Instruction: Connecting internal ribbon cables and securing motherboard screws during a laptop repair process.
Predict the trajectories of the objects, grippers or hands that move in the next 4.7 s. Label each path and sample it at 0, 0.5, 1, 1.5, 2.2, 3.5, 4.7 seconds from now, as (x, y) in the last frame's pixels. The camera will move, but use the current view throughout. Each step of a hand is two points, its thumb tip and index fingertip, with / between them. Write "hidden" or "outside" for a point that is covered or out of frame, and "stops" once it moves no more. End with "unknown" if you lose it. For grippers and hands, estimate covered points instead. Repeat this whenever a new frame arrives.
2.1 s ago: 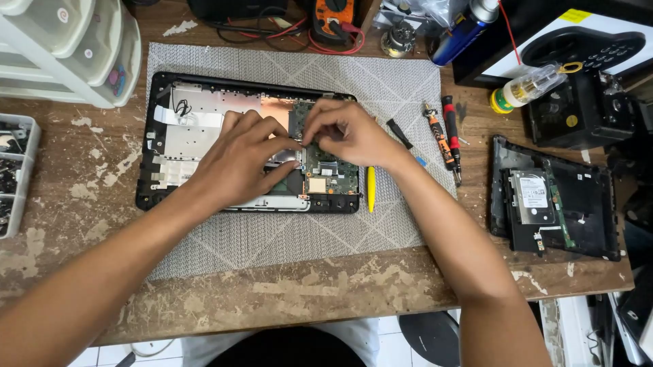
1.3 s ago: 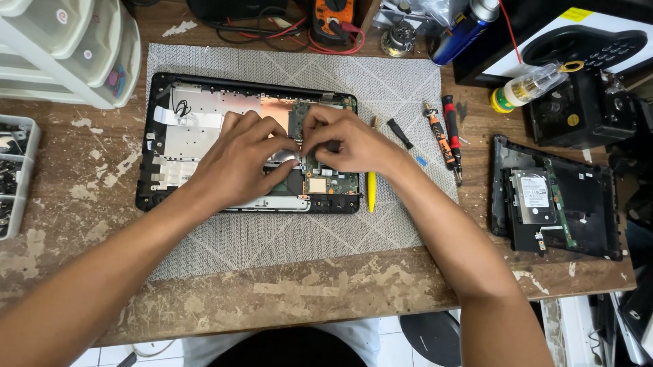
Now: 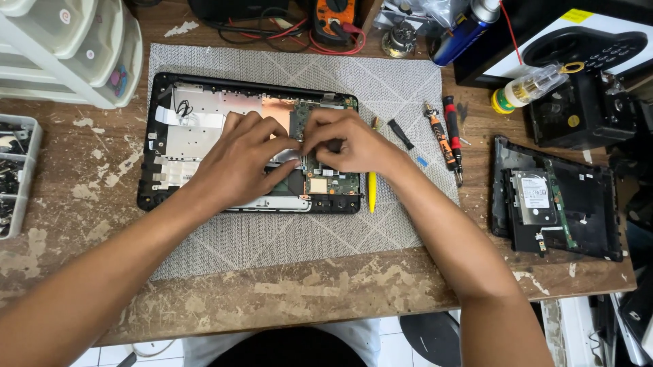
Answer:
right hand: (318, 148)/(303, 156) (318, 151)/(305, 157) (309, 152)/(297, 151) (311, 155)/(299, 149) (303, 154)/(295, 156) (316, 158)/(306, 161) (321, 142)/(311, 148)

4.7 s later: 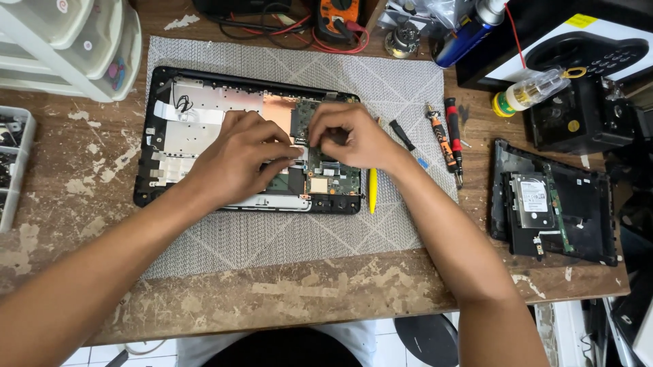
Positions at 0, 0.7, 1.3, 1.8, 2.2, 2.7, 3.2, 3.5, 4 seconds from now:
left hand: (288, 162)/(294, 161) (286, 165)/(292, 165) (284, 164)/(295, 163) (284, 165)/(294, 165) (288, 163)/(293, 163) (293, 162)/(293, 164) (286, 161)/(282, 155) (286, 164)/(280, 149) (281, 172)/(282, 164)
right hand: (323, 141)/(313, 147) (323, 140)/(312, 145) (321, 141)/(311, 145) (315, 144)/(307, 144) (314, 148)/(301, 135) (313, 153)/(298, 139) (317, 153)/(292, 152) (315, 158)/(294, 162) (316, 152)/(293, 157)

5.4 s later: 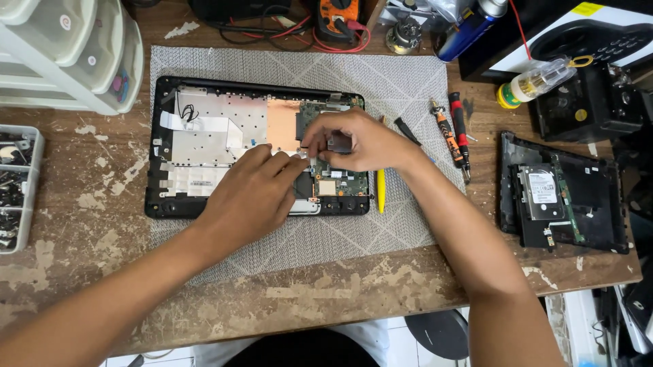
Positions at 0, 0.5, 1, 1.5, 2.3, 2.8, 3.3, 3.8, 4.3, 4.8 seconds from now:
white flat ribbon cable: (297, 154) (296, 155) (297, 155) (296, 157) (301, 158) (297, 161) (297, 160) (298, 161) (301, 165) (301, 167)
small blue plastic tab: (430, 159) (430, 159) (430, 159) (426, 160) (316, 161) (309, 161) stops
left hand: (288, 184)/(302, 168) (286, 188)/(301, 175) (294, 188)/(309, 161) (285, 188)/(307, 168) (297, 177)/(304, 148) (301, 170)/(305, 156) (302, 168)/(304, 155) stops
right hand: (321, 158)/(305, 150) (328, 141)/(317, 134) (414, 133)/(413, 127) (432, 168)/(428, 161) (320, 162)/(316, 152) (314, 160)/(312, 144) (328, 156)/(320, 154) (331, 157)/(317, 160) (335, 164)/(315, 163) (334, 168)/(319, 169)

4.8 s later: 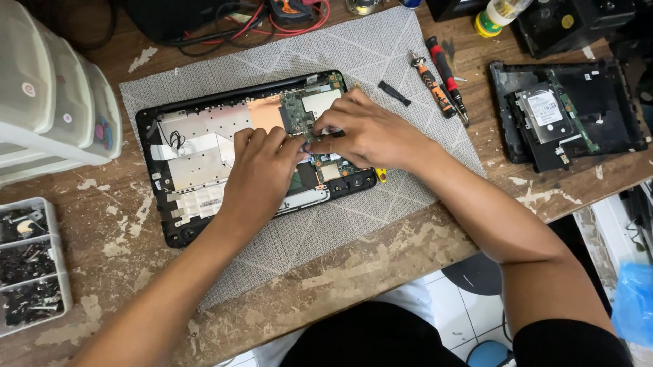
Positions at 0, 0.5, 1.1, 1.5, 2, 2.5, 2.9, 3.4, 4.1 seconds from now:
left hand: (305, 155)/(301, 143) (306, 154)/(302, 144) (305, 154)/(303, 142) (307, 155)/(313, 138) (311, 156)/(318, 140) (312, 157)/(319, 140) (301, 150)/(319, 138) (301, 153)/(307, 145) (305, 157)/(309, 145)
right hand: (333, 149)/(319, 154) (332, 151)/(317, 153) (330, 147)/(313, 150) (323, 152)/(316, 136) (323, 156)/(317, 126) (319, 156)/(313, 133) (322, 144)/(315, 137) (317, 156)/(307, 143) (318, 155)/(307, 133)

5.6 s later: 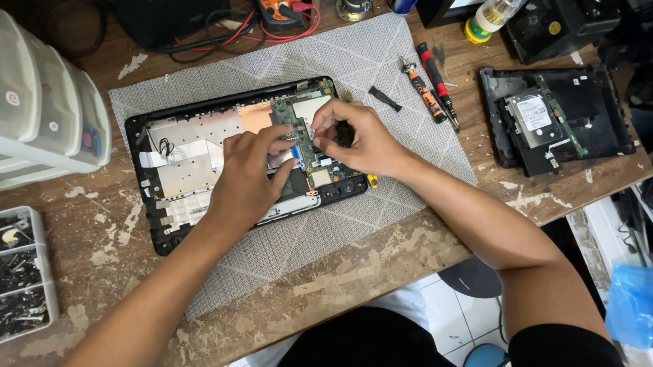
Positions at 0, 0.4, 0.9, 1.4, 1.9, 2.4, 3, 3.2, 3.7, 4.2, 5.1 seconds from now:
left hand: (287, 163)/(291, 132) (288, 163)/(295, 138) (292, 163)/(297, 148) (291, 162)/(296, 139) (290, 163)/(296, 144) (290, 162)/(296, 139) (289, 166)/(294, 134) (287, 163)/(292, 131) (293, 162)/(295, 125) (298, 160)/(301, 127) (294, 157)/(298, 144)
right hand: (320, 141)/(312, 130) (318, 142)/(311, 135) (318, 150)/(305, 151) (317, 156)/(304, 160) (317, 157)/(307, 161) (322, 156)/(304, 157) (321, 155)/(300, 157) (320, 152)/(299, 154) (316, 148)/(309, 148) stops

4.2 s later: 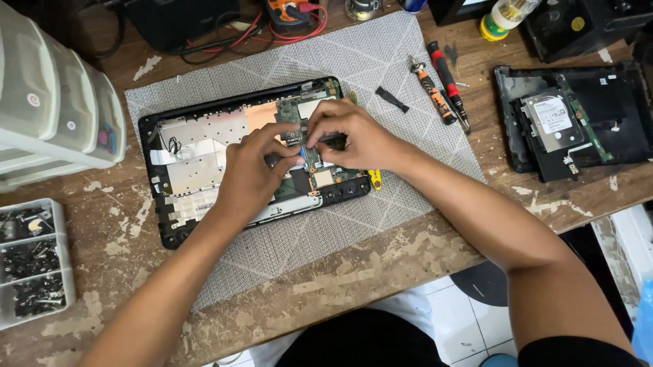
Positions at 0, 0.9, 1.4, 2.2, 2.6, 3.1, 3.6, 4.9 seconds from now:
left hand: (300, 160)/(302, 128) (297, 157)/(300, 144) (299, 156)/(301, 147) (297, 159)/(299, 150) (290, 149)/(293, 143) (272, 165)/(278, 169) (289, 181)/(292, 172) (301, 180)/(299, 166)
right hand: (319, 146)/(311, 148) (315, 147)/(307, 150) (313, 147)/(306, 151) (315, 148)/(306, 150) (321, 150)/(313, 153) (327, 154)/(314, 156) (324, 158)/(310, 159) (322, 159)/(304, 159)

